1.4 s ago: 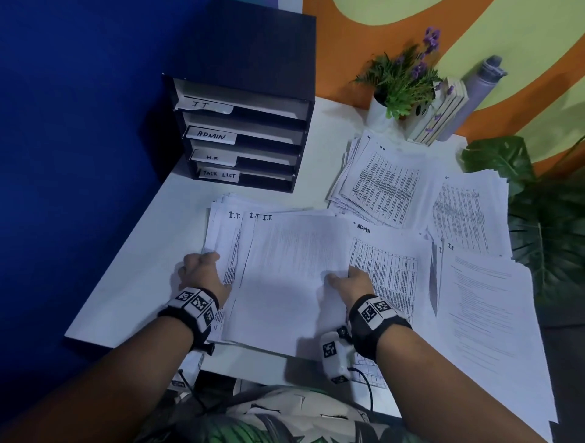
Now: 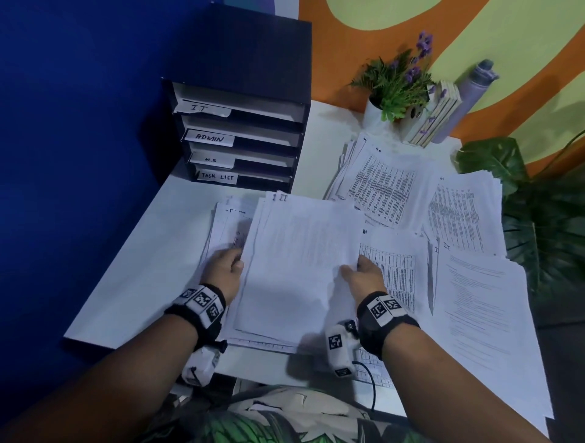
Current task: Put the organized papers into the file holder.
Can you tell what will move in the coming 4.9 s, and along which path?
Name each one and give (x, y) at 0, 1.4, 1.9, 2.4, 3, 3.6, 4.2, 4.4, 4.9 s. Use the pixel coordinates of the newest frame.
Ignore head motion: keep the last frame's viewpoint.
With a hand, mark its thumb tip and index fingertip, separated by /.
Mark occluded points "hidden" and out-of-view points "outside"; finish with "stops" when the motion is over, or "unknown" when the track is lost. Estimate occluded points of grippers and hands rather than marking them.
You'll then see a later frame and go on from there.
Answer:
faintly printed papers marked I.T.: (297, 269) (318, 283) (316, 249) (344, 223) (476, 290) (490, 320) stops
printed papers marked ADMIN: hidden (245, 258) (245, 258) (245, 258) (245, 258) (245, 258) (272, 292) (275, 283) (282, 285)
left hand: (239, 262)/(242, 254) (238, 286)/(213, 252) (274, 232)/(262, 222) (294, 226)/(292, 212) (327, 268)/(325, 248) (262, 270)/(237, 246) (238, 285)/(227, 259) (222, 262)/(217, 256) (216, 257)/(215, 251)
right hand: (342, 269)/(341, 258) (369, 288)/(370, 273) (363, 254)/(371, 237) (377, 254)/(388, 239) (536, 305)/(530, 296) (364, 275)/(356, 273) (317, 273)/(318, 274) (314, 265)/(330, 256) (326, 262)/(327, 262)

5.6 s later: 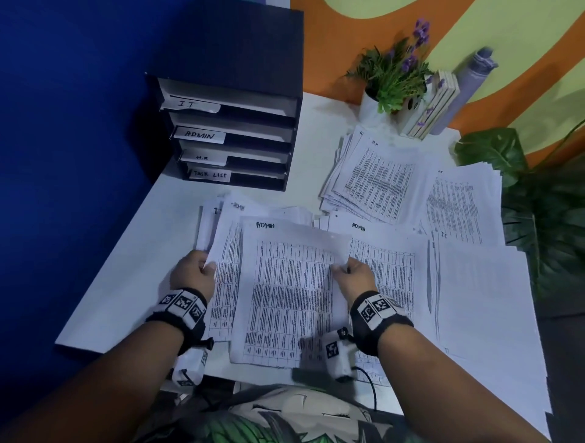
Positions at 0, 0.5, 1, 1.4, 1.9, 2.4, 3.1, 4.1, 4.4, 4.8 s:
printed papers marked ADMIN: (288, 292) (285, 287) (296, 293) (354, 285) (393, 293) stops
printed table papers marked I.T.: hidden (212, 228) (229, 269) (256, 268) (281, 272) (308, 270) (300, 250) (499, 295) (498, 308) (498, 308)
printed papers marked TASKLIST: hidden hidden hidden (215, 188) (222, 220) (237, 256) (242, 211) (378, 239) (403, 221) (507, 195)
left hand: (210, 263)/(205, 259) (227, 258)/(222, 267) (212, 269)/(204, 264) (208, 258)/(199, 252) (224, 255)/(215, 251) (208, 259)/(209, 249) (237, 245)/(240, 240) (337, 236)/(332, 233) (349, 225)/(345, 215) (309, 240)/(300, 221)
right hand: (334, 267)/(341, 275) (320, 260)/(328, 263) (338, 272)/(340, 270) (402, 261)/(403, 259) (321, 259)/(333, 249) (351, 265)/(349, 263) (336, 254)/(351, 235) (474, 272)/(468, 260) (444, 258)/(455, 226) (539, 241)/(557, 220)

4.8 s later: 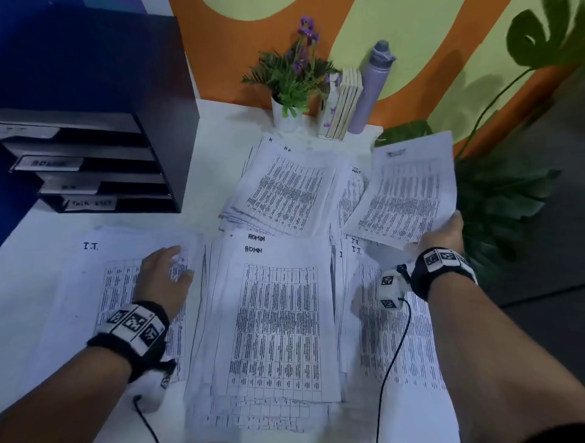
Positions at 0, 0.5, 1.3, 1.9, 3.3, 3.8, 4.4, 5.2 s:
printed papers marked TASKLIST: (407, 194) (372, 198) (374, 202) (374, 202) (374, 202) (374, 202) (374, 202) hidden
printed table sheet marked I.T.: (119, 297) (119, 297) (133, 332) (144, 309) (228, 234) (392, 221) (396, 315) (396, 315)
printed sheet marked TASK LIST: hidden hidden hidden (91, 276) (141, 257) (230, 259) (278, 247) (374, 200)
left hand: (188, 269)/(180, 248) (160, 289)/(138, 265) (123, 345)/(111, 310) (85, 312)/(91, 293) (135, 260)/(138, 249) (192, 269)/(190, 258) (246, 258)/(247, 244) (161, 305)/(130, 279)
right hand: (440, 240)/(456, 214) (396, 217)/(412, 193) (179, 303)/(194, 307) (196, 281)/(206, 275) (288, 265)/(273, 251) (435, 266)/(423, 246) (335, 287)/(337, 278) (397, 229)/(393, 210)

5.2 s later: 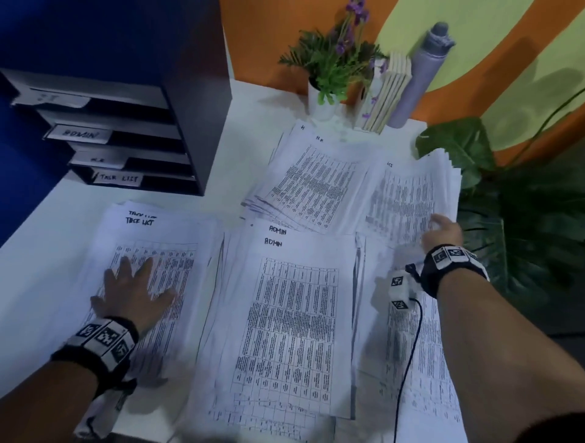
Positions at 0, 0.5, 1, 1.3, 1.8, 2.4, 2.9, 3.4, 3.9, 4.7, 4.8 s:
printed sheet marked TASK LIST: (409, 203) (396, 207) stops
bunch of papers marked TASK LIST: (146, 283) (146, 283) (153, 319) (173, 298) (179, 299) (181, 321) (176, 306) (174, 305) (186, 294) (185, 241) (208, 235)
printed sheet marked Admin: hidden hidden hidden hidden hidden hidden hidden (71, 279) (77, 294) (130, 315) (137, 318)
left hand: (174, 289)/(147, 259) (148, 309)/(124, 275) (123, 329)/(121, 295) (97, 292)/(93, 271) (115, 283)/(119, 279) (109, 297)/(88, 268) (77, 275)/(78, 269) (85, 273)/(72, 291) (84, 274)/(93, 243) (142, 237)/(130, 231) (152, 247)/(142, 236)
right hand: (432, 238)/(430, 216) (295, 249)/(293, 235) (197, 300)/(201, 303) (221, 288)/(228, 274) (226, 295)/(224, 293) (230, 303)/(234, 301) (221, 281)/(220, 285) (223, 288)/(224, 276) (236, 280)/(246, 261) (260, 282)/(257, 262) (294, 268)/(284, 256)

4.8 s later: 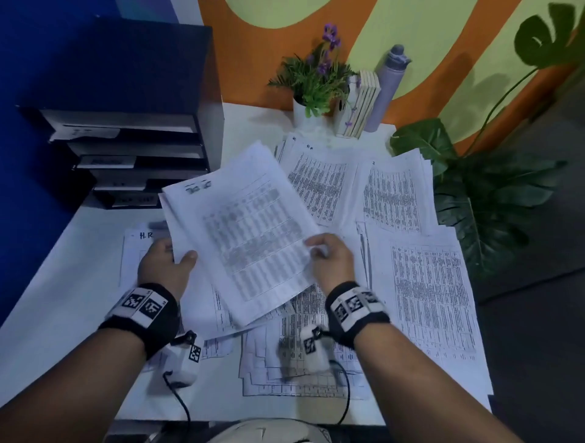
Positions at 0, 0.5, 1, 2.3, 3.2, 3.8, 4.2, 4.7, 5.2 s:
bunch of papers marked TASK LIST: (245, 233) (429, 182) (398, 184) (392, 191) stops
printed sheet marked Admin: (203, 306) (255, 261) (274, 247) (272, 287) stops
printed papers marked H.R.: (137, 256) (137, 256) (137, 256) (195, 328) (202, 298) (215, 288) (195, 257) (312, 183) (316, 185)
bunch of papers marked Admin: hidden hidden hidden (180, 236) (138, 259) (138, 278) (176, 293) stops
left hand: (193, 252)/(182, 244) (208, 251)/(198, 239) (230, 242)/(229, 222) (169, 334)/(169, 309) (145, 298)/(131, 285) (126, 300)/(113, 285) (143, 269)/(139, 255) (169, 284)/(153, 260) (168, 317)/(115, 280)
right hand: (317, 253)/(309, 243) (456, 218)/(457, 209) (406, 206)/(406, 190) (230, 296)/(237, 293) (242, 269)/(246, 276) (252, 272)/(255, 268) (227, 247)/(246, 248) (335, 218)/(332, 211) (344, 214)/(340, 187)

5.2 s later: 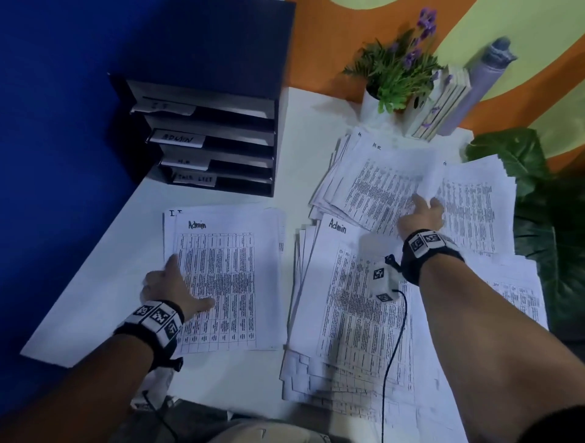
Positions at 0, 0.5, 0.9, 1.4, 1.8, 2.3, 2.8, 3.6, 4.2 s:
bunch of papers marked Admin: (227, 281) (231, 284) (255, 285) (253, 287) (252, 284) (243, 285) (348, 300) stops
mostly blank papers marked I.T.: (172, 221) (172, 221) (172, 221) (172, 221) (172, 221) (172, 221) (172, 221) (252, 279) (243, 283)
left hand: (216, 302)/(171, 256) (187, 280)/(186, 281) (197, 296)/(168, 264) (188, 279)/(183, 265) (182, 274)/(182, 263) (205, 274)/(209, 262) (191, 300)/(170, 256) (195, 298)/(173, 264) (183, 282)/(179, 272)
right hand: (411, 226)/(410, 195) (287, 269)/(293, 255) (310, 278)/(324, 267) (316, 280)/(327, 278) (307, 272)/(325, 271) (308, 280)/(316, 262) (389, 292)/(414, 256) (304, 280)/(308, 286) (286, 286)/(294, 293)

